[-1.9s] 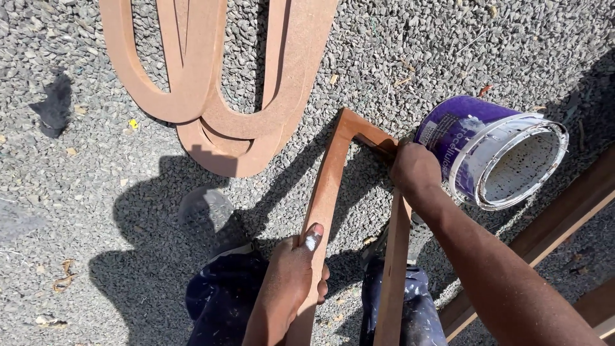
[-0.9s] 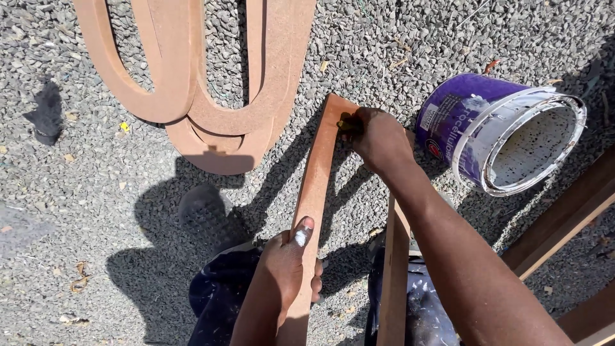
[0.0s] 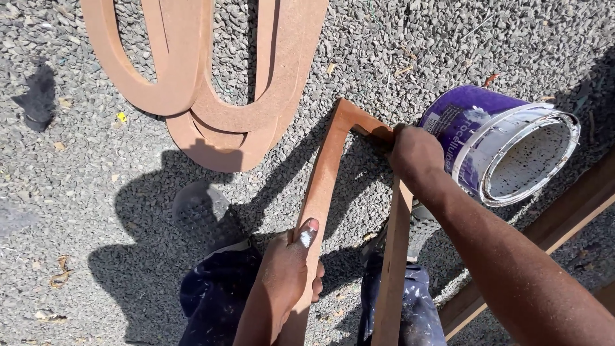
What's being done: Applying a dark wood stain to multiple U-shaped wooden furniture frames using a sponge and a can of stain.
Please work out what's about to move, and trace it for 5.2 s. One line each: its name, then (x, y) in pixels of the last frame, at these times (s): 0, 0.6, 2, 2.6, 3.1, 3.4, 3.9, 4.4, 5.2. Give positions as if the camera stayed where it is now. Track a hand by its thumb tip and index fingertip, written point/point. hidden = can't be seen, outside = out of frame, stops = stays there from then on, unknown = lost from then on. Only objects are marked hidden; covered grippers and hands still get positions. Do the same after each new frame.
U-shaped wooden frame: (318, 197) (318, 188) (361, 198) (365, 189) (374, 187) (381, 191) (386, 187) (378, 188) (376, 183)
yellow stain-soaked sponge: (377, 127) (392, 128) (381, 137) (376, 132) (377, 144) (369, 115) (359, 126) (373, 124) (365, 157)
left hand: (313, 217)/(318, 243) (313, 212)/(317, 237) (348, 255)/(362, 238) (367, 268)/(373, 256) (377, 243)/(372, 242) (389, 234)/(376, 239) (390, 233)/(376, 239) (384, 233)/(368, 241) (376, 229)/(364, 233)
right hand: (391, 143)/(391, 140) (369, 143)/(374, 126) (386, 145)/(383, 128) (370, 148)/(367, 131) (377, 139)/(372, 143) (364, 130)/(372, 117) (373, 128)/(373, 126) (366, 145)/(372, 135) (365, 148)/(367, 152)

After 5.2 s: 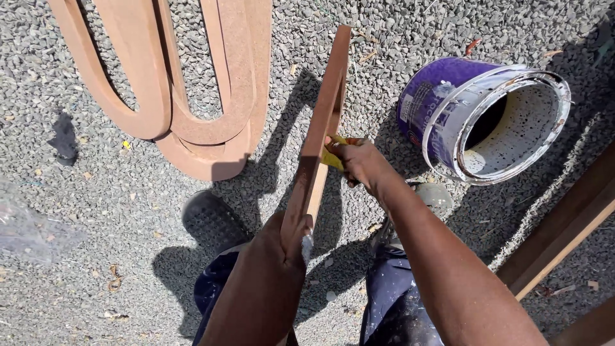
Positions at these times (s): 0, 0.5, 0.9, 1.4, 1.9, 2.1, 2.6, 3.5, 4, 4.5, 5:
U-shaped wooden frame: (307, 183) (244, 176) (246, 177) (274, 189) (291, 185) (301, 188) (397, 219) (273, 214) (254, 216) (262, 211) (278, 204)
yellow stain-soaked sponge: (333, 154) (328, 149) (324, 124) (319, 144) (307, 209) (367, 199) hidden hidden (496, 134) (466, 161) (344, 136)
left hand: (304, 227)/(304, 231) (244, 200)/(247, 225) (245, 202)/(251, 239) (281, 227)/(274, 239) (291, 229)/(285, 244) (304, 229)/(298, 239) (402, 279)/(367, 250) (265, 256)/(301, 228) (247, 245)/(284, 226) (259, 243)/(296, 222) (276, 240)/(286, 254)
right hand: (329, 145)/(338, 148) (334, 174)/(330, 149) (327, 147)/(330, 122) (337, 179)/(312, 160) (327, 234)/(302, 216) (387, 231)/(382, 202) (453, 117)/(446, 127) (484, 115)/(471, 120) (495, 149)/(489, 121) (457, 172)/(460, 148) (356, 158)/(347, 131)

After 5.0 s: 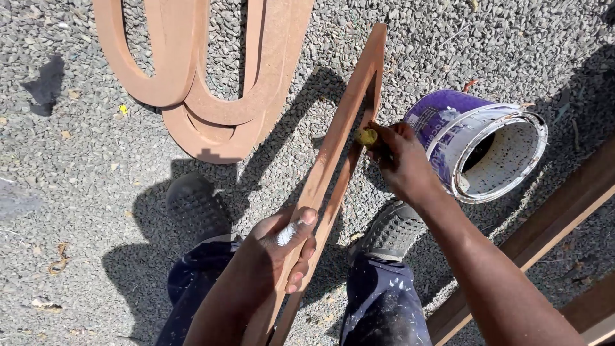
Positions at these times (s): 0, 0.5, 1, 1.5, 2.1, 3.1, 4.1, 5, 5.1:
U-shaped wooden frame: (320, 183) (319, 179) (313, 171) (295, 164) (289, 166) (287, 160) (314, 166) (340, 150) (340, 150)
yellow stain-soaked sponge: (366, 137) (353, 150) (330, 204) (304, 266) (346, 151) (497, 154) hidden (465, 150) (473, 152)
left hand: (315, 216)/(318, 232) (313, 210)/(325, 222) (313, 201)/(306, 233) (293, 180)/(299, 205) (281, 180)/(286, 217) (275, 170)/(280, 225) (298, 175)/(315, 237) (336, 146)/(339, 200) (336, 150)/(340, 207)
right hand: (375, 159)/(369, 134) (359, 173)/(343, 157) (361, 131)/(369, 145) (326, 254)/(305, 245) (360, 171)/(338, 154) (499, 168)/(494, 165) (458, 159)/(453, 157) (481, 162)/(477, 144) (480, 163)/(474, 144)

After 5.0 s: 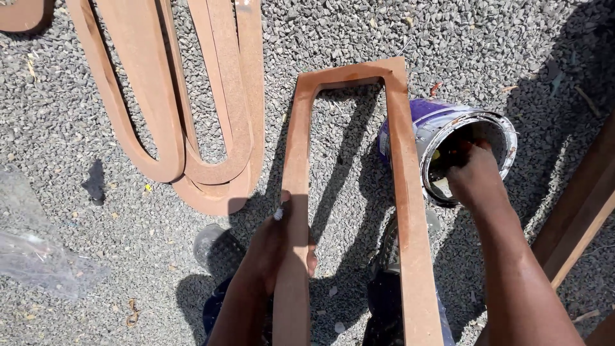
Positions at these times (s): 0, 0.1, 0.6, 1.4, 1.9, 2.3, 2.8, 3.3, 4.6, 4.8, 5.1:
U-shaped wooden frame: (295, 192) (296, 192) (301, 198) (302, 219) (318, 192) (312, 198) (319, 199) (319, 197) (299, 210) (301, 212) (307, 200)
yellow stain-soaked sponge: (437, 155) (443, 156) (458, 165) (327, 159) (291, 225) (294, 241) (291, 237) (287, 259) (304, 287) (374, 247) (458, 154)
left hand: (288, 191)/(305, 234) (290, 194)/(308, 240) (292, 212)/(308, 249) (298, 262)/(316, 289) (309, 272)/(320, 277) (303, 271)/(307, 265) (306, 280)/(308, 281) (308, 279)/(317, 276) (284, 262)/(302, 262) (285, 259)/(312, 275) (291, 257)/(312, 266)
right hand: (453, 164)/(449, 146) (451, 166)/(443, 148) (479, 178)/(461, 155) (346, 159)/(340, 151) (302, 229)/(300, 222) (291, 248)/(299, 240) (289, 246)/(294, 242) (297, 263)/(297, 261) (323, 276)/(337, 281) (399, 260)/(388, 253) (451, 171)/(462, 166)

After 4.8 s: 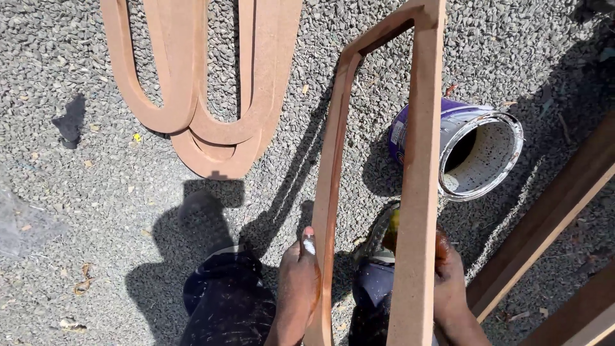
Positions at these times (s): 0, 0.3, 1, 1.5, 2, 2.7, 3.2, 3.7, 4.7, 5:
U-shaped wooden frame: (328, 183) (338, 171) (334, 148) (344, 132) (347, 128) (324, 132) (314, 130) (326, 137) (331, 138) (328, 142)
yellow stain-soaked sponge: (393, 227) (483, 149) hidden hidden hidden (497, 158) (495, 179) (343, 168) (303, 247) (305, 244)
left hand: (308, 227)/(329, 248) (317, 225)/(333, 238) (341, 215)/(332, 221) (359, 196)/(327, 201) (368, 187)/(326, 197) (297, 233)/(314, 224) (275, 238)/(292, 238) (290, 224)/(290, 226) (296, 227)/(306, 240) (292, 226)/(290, 244)
right hand: (418, 241)/(405, 234) (474, 164)/(483, 161) (441, 147)/(451, 147) (462, 143)/(460, 137) (472, 133)/(463, 136) (482, 166)/(499, 152) (504, 181)/(512, 184) (349, 183)/(354, 168) (320, 244)/(316, 226) (313, 240)/(312, 225)

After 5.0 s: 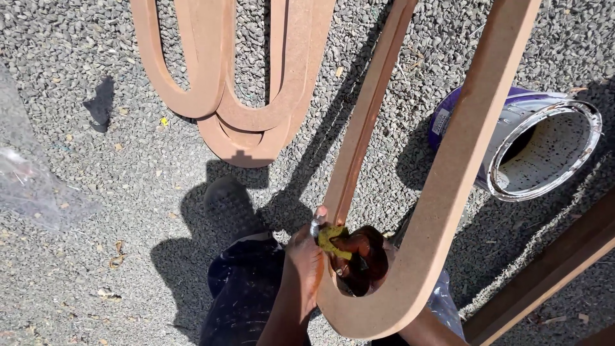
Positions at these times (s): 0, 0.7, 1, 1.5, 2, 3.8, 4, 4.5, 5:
U-shaped wooden frame: (359, 130) (361, 119) (362, 113) (361, 124) (364, 119) (354, 137) (358, 123) (357, 110) (358, 107)
yellow stain-soaked sponge: (333, 241) (389, 74) (334, 233) (329, 246) (329, 226) (362, 108) (372, 80) (320, 255) (322, 262)
left hand: (317, 218)/(314, 237) (313, 226)/(317, 227) (313, 216)/(321, 231) (315, 212)/(321, 238) (309, 212)/(317, 215) (319, 225)/(324, 242) (320, 229)/(326, 245) (310, 217)/(318, 242) (307, 199)/(314, 245)
right hand: (342, 238)/(342, 222) (387, 89)/(389, 92) (348, 231)/(352, 231) (342, 234)/(345, 230) (360, 233)/(324, 230) (379, 129)/(362, 125) (380, 100)/(379, 89) (328, 248)/(331, 258) (334, 255)/(335, 253)

